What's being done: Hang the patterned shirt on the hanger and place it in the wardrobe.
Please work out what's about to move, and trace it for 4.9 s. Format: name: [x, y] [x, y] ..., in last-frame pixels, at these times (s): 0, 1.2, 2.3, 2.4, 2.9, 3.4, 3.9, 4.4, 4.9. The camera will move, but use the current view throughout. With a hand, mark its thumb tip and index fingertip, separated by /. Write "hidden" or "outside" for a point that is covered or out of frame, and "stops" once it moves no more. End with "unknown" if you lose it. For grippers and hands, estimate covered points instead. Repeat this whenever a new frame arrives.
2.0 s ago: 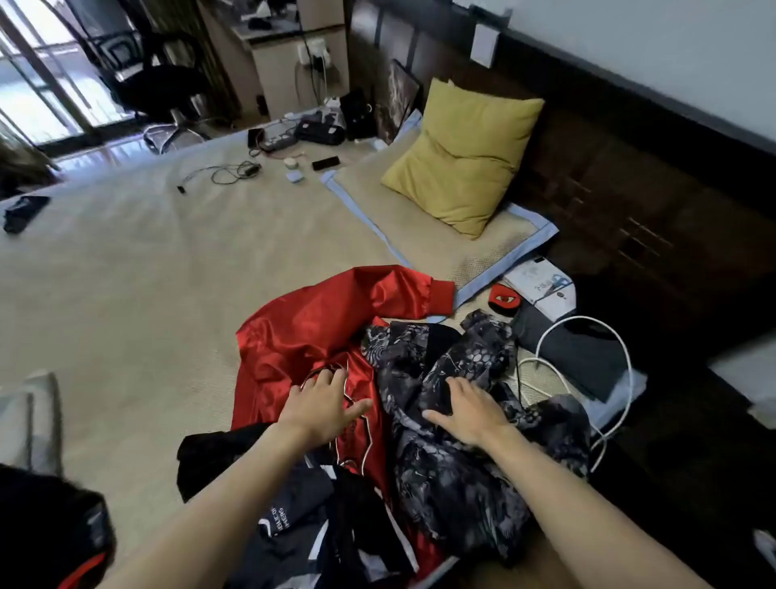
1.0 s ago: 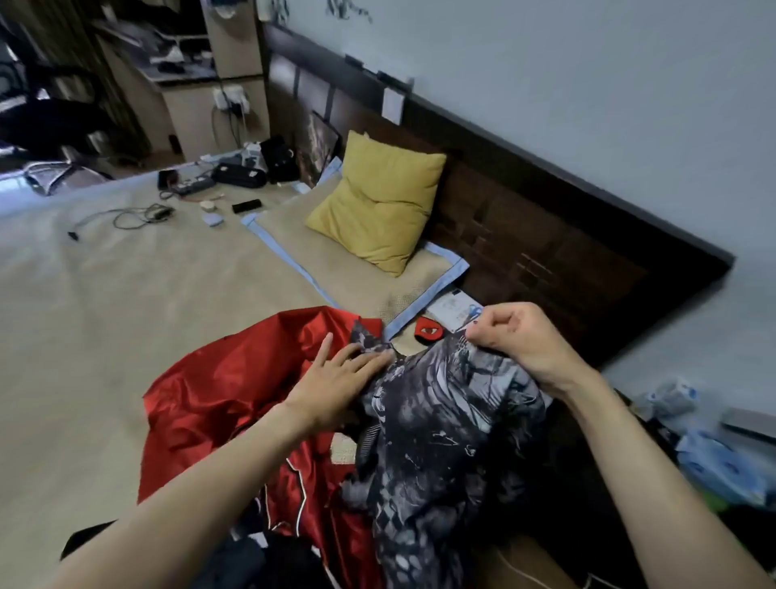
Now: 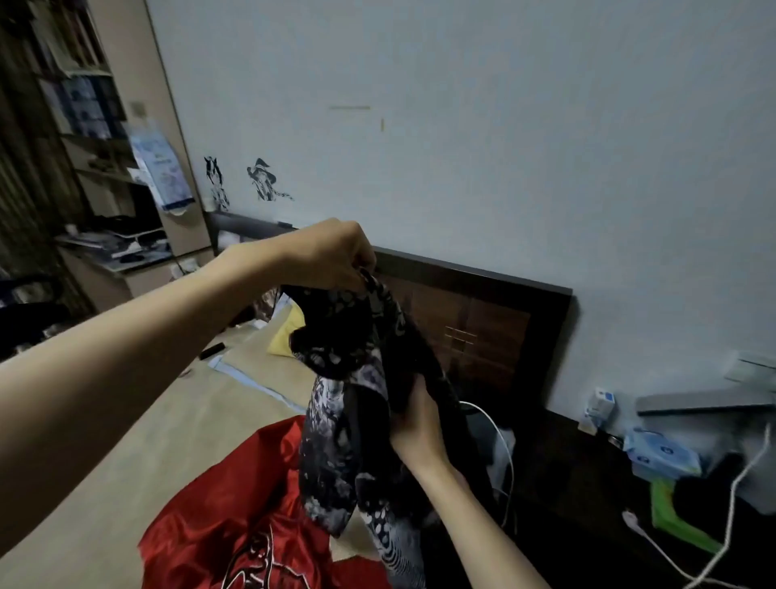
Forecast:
black and grey patterned shirt: [364, 425] [354, 490] [478, 451] [513, 414] [744, 356] outside outside outside outside
left hand: [359, 286]/[354, 285] [361, 332]/[367, 322] [421, 266]/[429, 285] [467, 246]/[469, 268] [746, 218]/[720, 239] outside outside unknown
right hand: [367, 395]/[392, 371] [424, 413]/[420, 430] [605, 325]/[640, 358] [667, 290]/[672, 319] outside outside unknown

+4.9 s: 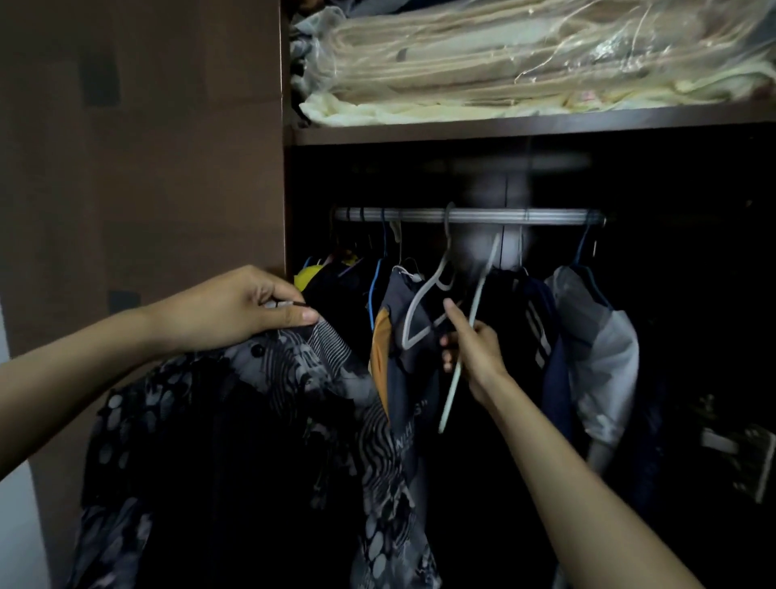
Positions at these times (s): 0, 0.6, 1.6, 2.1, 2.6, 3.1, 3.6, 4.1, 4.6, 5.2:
black and grey patterned shirt: [255, 468] outside outside outside outside outside outside outside outside outside
pale mint plastic hanger: [470, 330] outside outside [391, 573] [327, 505] [379, 458] [225, 495] [310, 408] [291, 418] [282, 433]
left hand: [319, 315]/[305, 339] [289, 337]/[265, 360] [316, 270]/[296, 298] [349, 350]/[312, 372] [262, 330]/[246, 366] [283, 315]/[263, 351] [151, 335]/[141, 368] [249, 388]/[239, 396] [204, 357]/[204, 388] [206, 361]/[186, 408]
right hand: [443, 303]/[444, 324] [483, 587]/outside outside [430, 488]/[396, 529] outside/[472, 584] [305, 579]/[333, 536] [410, 458]/[452, 493] [253, 449]/[296, 512] outside outside

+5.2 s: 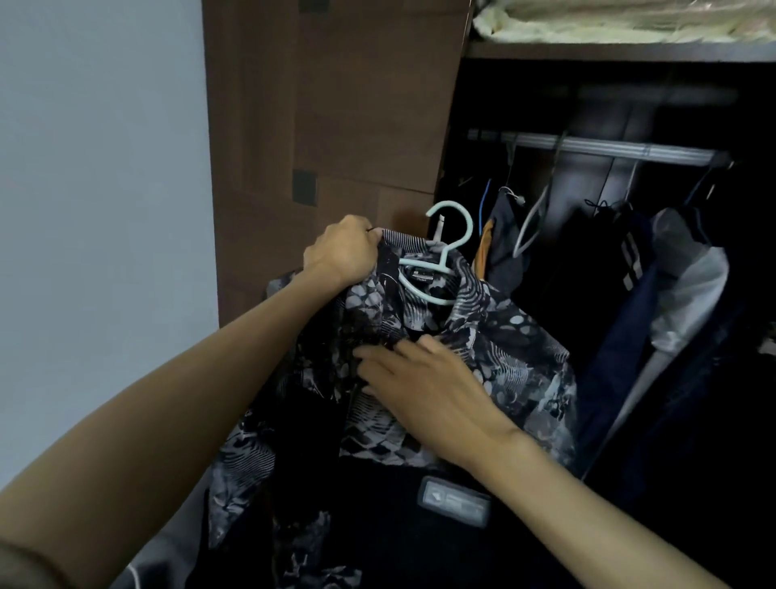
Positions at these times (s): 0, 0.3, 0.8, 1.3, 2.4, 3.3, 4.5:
black and grey patterned shirt: [382, 437] [372, 435] [375, 430] [383, 427] [398, 450] [436, 465] [441, 474]
pale mint plastic hanger: [434, 277] [445, 285] [435, 281] [441, 270] [456, 302] [486, 342] [494, 359]
left hand: [379, 225]/[368, 253] [393, 232]/[382, 258] [380, 229]/[363, 254] [397, 229]/[373, 259] [415, 275]/[389, 297] [474, 315]/[461, 298] [426, 331]/[429, 353]
right hand: [379, 386]/[363, 369] [382, 382]/[369, 367] [406, 356]/[408, 355] [417, 332]/[431, 341] [438, 372]/[456, 359] [497, 236]/[517, 281] [514, 266]/[516, 309]

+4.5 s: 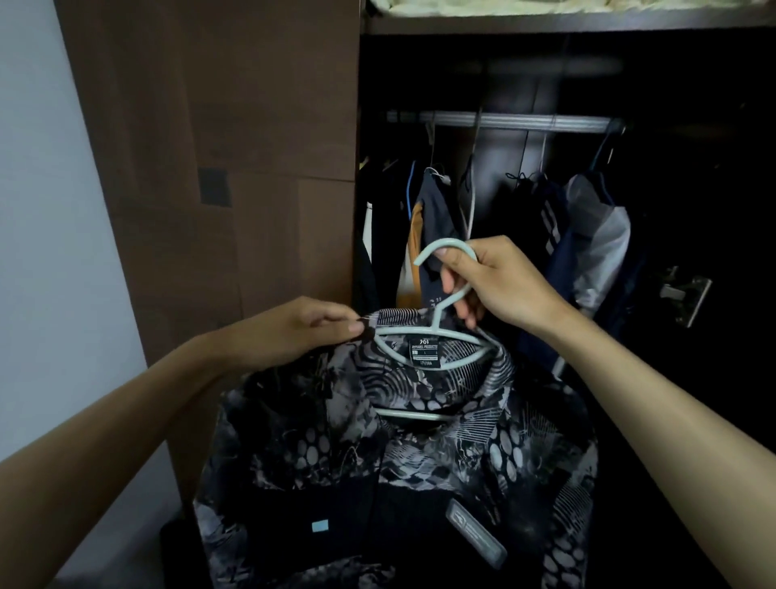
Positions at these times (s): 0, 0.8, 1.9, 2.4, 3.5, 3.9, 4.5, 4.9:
black and grey patterned shirt: [394, 468] [387, 474] [393, 455] [408, 423] [621, 443] [554, 380] [464, 283] [470, 311]
pale mint plastic hanger: [433, 342] [434, 350] [435, 323] [466, 278] outside [613, 216] [521, 110] [523, 166]
left hand: [361, 325]/[368, 346] [368, 313]/[356, 341] [357, 306]/[345, 332] [375, 249]/[392, 270] [735, 299]/[645, 293] [483, 206]/[453, 233] [437, 182]/[414, 209] [441, 203]/[415, 224]
right hand: [440, 246]/[447, 290] [441, 250]/[448, 295] [460, 340]/[446, 321] [488, 293]/[479, 277] unknown

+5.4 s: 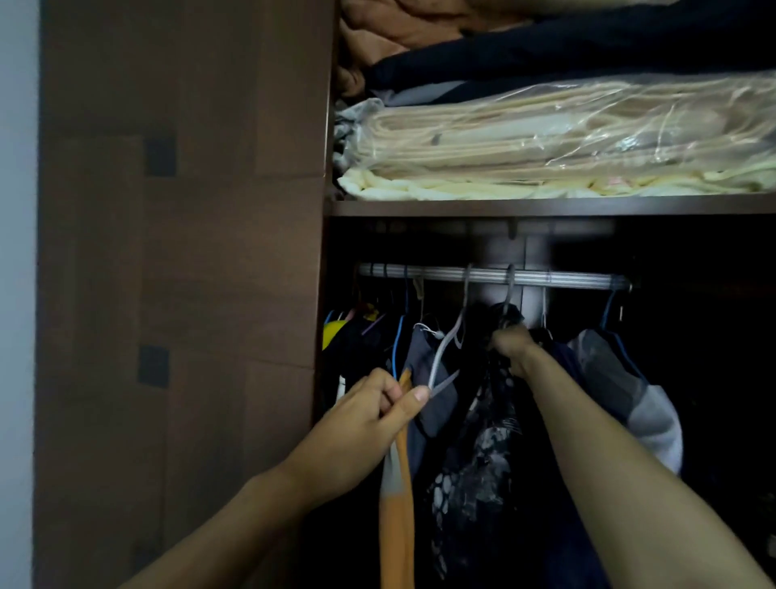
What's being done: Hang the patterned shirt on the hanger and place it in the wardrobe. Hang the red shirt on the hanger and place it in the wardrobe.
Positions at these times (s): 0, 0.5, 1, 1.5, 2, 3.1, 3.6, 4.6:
black and grey patterned shirt: [479, 461] outside hidden hidden hidden hidden hidden hidden
pale mint plastic hanger: [508, 298] [482, 343] hidden hidden hidden hidden hidden hidden
left hand: [424, 389]/[398, 410] [277, 491]/[252, 508] unknown
right hand: [493, 348]/[489, 338] [332, 508]/[341, 487] unknown

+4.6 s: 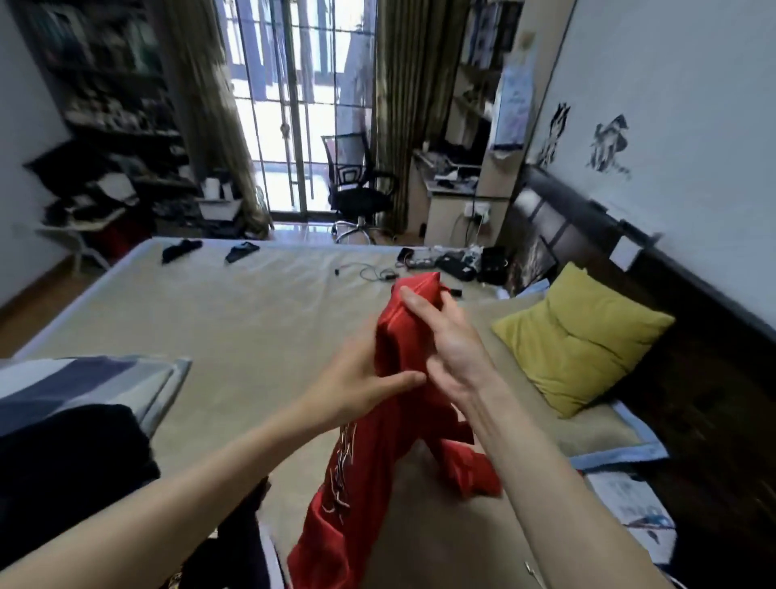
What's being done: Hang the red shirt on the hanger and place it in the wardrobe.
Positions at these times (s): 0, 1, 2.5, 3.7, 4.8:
red satin shirt: [376, 437] [358, 372] [326, 538] [330, 457] [484, 376]
left hand: [423, 380]/[413, 326] [266, 229]/[248, 257] [296, 444]/[284, 441] [328, 384]/[352, 344] [422, 193]/[408, 215]
right hand: [398, 296]/[399, 287] [495, 242]/[501, 242] [338, 557]/[381, 531] [323, 369]/[321, 371] [567, 304]/[622, 206]

